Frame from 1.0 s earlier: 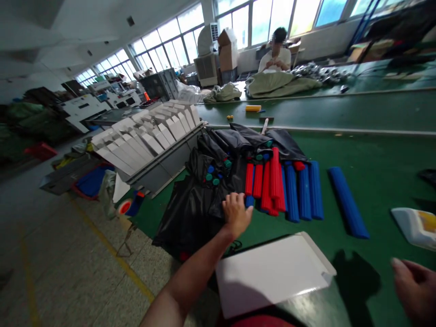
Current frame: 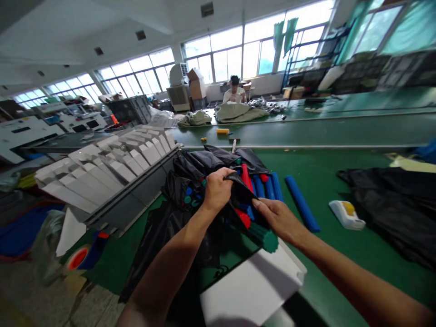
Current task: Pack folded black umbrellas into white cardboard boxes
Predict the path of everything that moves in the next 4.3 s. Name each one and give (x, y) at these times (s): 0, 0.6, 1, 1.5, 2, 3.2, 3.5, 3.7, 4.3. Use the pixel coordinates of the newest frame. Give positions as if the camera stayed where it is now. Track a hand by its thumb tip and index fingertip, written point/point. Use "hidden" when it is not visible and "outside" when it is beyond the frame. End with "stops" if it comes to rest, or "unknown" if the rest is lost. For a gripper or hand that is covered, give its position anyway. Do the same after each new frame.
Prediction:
black drawstring bag of colored sticks: (235, 213) outside outside outside (379, 296) outside outside outside outside
left hand: (233, 178)/(239, 177) outside/(424, 273) (391, 288)/(387, 295) outside outside unknown
right hand: (253, 201)/(260, 216) outside outside outside outside outside outside outside outside

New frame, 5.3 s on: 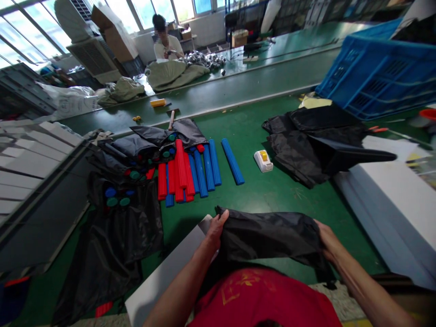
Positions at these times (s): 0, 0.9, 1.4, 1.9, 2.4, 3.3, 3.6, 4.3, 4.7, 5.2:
white cardboard box: (172, 272) (172, 272) (172, 272) (172, 272) (172, 272) (172, 272) (172, 272) (172, 272) (154, 291) (169, 286)
black drawstring bag of colored sticks: (272, 236) (274, 238) (271, 235) (266, 232) (264, 231) (265, 236) (264, 230) (265, 230) (261, 230) (268, 227)
right hand: (303, 228)/(304, 224) (306, 225)/(306, 220) (297, 230)/(299, 227) (294, 230)/(295, 218) (295, 222)/(293, 222) (298, 226)/(303, 236) (295, 218)/(307, 230) (298, 235)/(297, 239) (244, 216)/(247, 201) (241, 210)/(252, 205)

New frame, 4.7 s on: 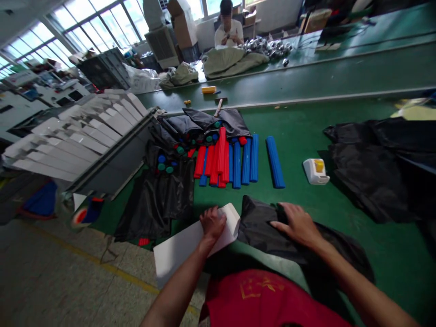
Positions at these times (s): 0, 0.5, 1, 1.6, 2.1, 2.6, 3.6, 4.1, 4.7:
white cardboard box: (193, 245) (206, 247) (211, 242) stops
black drawstring bag of colored sticks: (296, 242) (305, 243) (310, 257) (315, 260) (319, 263) (327, 257) (315, 261) (317, 262) (313, 257)
left hand: (222, 214)/(218, 207) (234, 218)/(233, 218) (245, 214)/(245, 218) (246, 216)/(246, 220) (246, 217)/(247, 221) (249, 217)/(248, 220) stops
right hand: (279, 221)/(285, 207) (275, 213)/(289, 213) (275, 233)/(287, 225) (276, 241)/(283, 228) (274, 248)/(284, 237) (289, 228)/(297, 222) (268, 256)/(261, 239) (269, 256)/(261, 254) (269, 229)/(264, 218)

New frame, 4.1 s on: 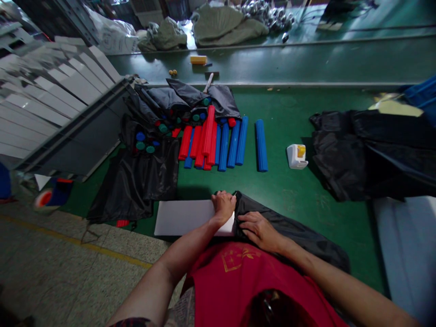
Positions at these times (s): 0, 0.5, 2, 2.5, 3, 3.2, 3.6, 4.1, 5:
white cardboard box: (195, 218) (194, 220) (218, 220) (236, 212) (291, 155) (262, 181) (267, 188) (272, 191) (274, 181)
black drawstring bag of colored sticks: (286, 234) (283, 231) hidden hidden hidden (265, 163) (266, 171) (282, 177) (278, 170)
left hand: (233, 197)/(232, 201) (233, 198)/(232, 202) (186, 209)/(170, 208) (204, 205)/(188, 208) (244, 200)/(244, 200) (232, 216)/(225, 219) (255, 180)/(229, 144) (280, 192)/(278, 167) (316, 168)/(297, 169)
right hand: (245, 231)/(238, 230) (249, 208)/(245, 198) unknown

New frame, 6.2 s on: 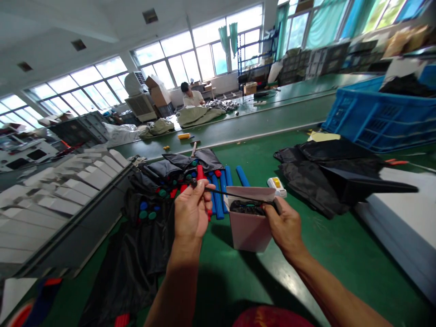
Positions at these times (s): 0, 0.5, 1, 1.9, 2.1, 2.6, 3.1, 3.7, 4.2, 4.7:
left hand: (206, 183)/(208, 183) (231, 202)/(231, 195) (232, 201)/(231, 204) (231, 203)/(230, 209) (229, 201)/(230, 205) (228, 198)/(227, 203) (226, 198)/(224, 205) (230, 198)/(226, 199) (234, 197)/(233, 204) (231, 198)/(233, 196)
right hand: (265, 202)/(260, 197) (263, 202)/(259, 199) (263, 201)/(259, 197) (262, 201)/(258, 199) (261, 201)/(257, 197) (262, 199)/(258, 197) (259, 198)/(257, 197) (262, 200)/(260, 200) (267, 204)/(265, 205) (264, 202)/(264, 203)

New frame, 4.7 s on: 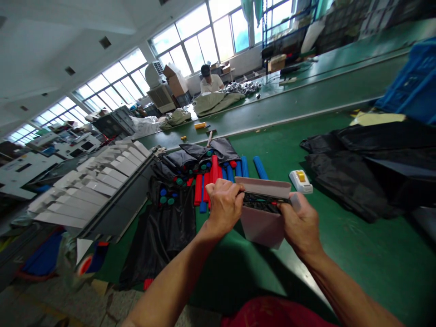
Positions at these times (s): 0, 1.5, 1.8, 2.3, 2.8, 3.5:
white cardboard box: (263, 217) (259, 216) (258, 217) (259, 215) (259, 213) (260, 207)
black drawstring bag of colored sticks: (262, 203) (258, 202) (257, 202) (258, 201) (259, 198) (263, 193)
left hand: (242, 193)/(243, 191) (244, 209)/(247, 190) (245, 208)/(243, 185) (243, 207)/(242, 185) (244, 204)/(246, 177) (244, 186)/(248, 176)
right hand: (280, 200)/(280, 201) (273, 194)/(274, 191) stops

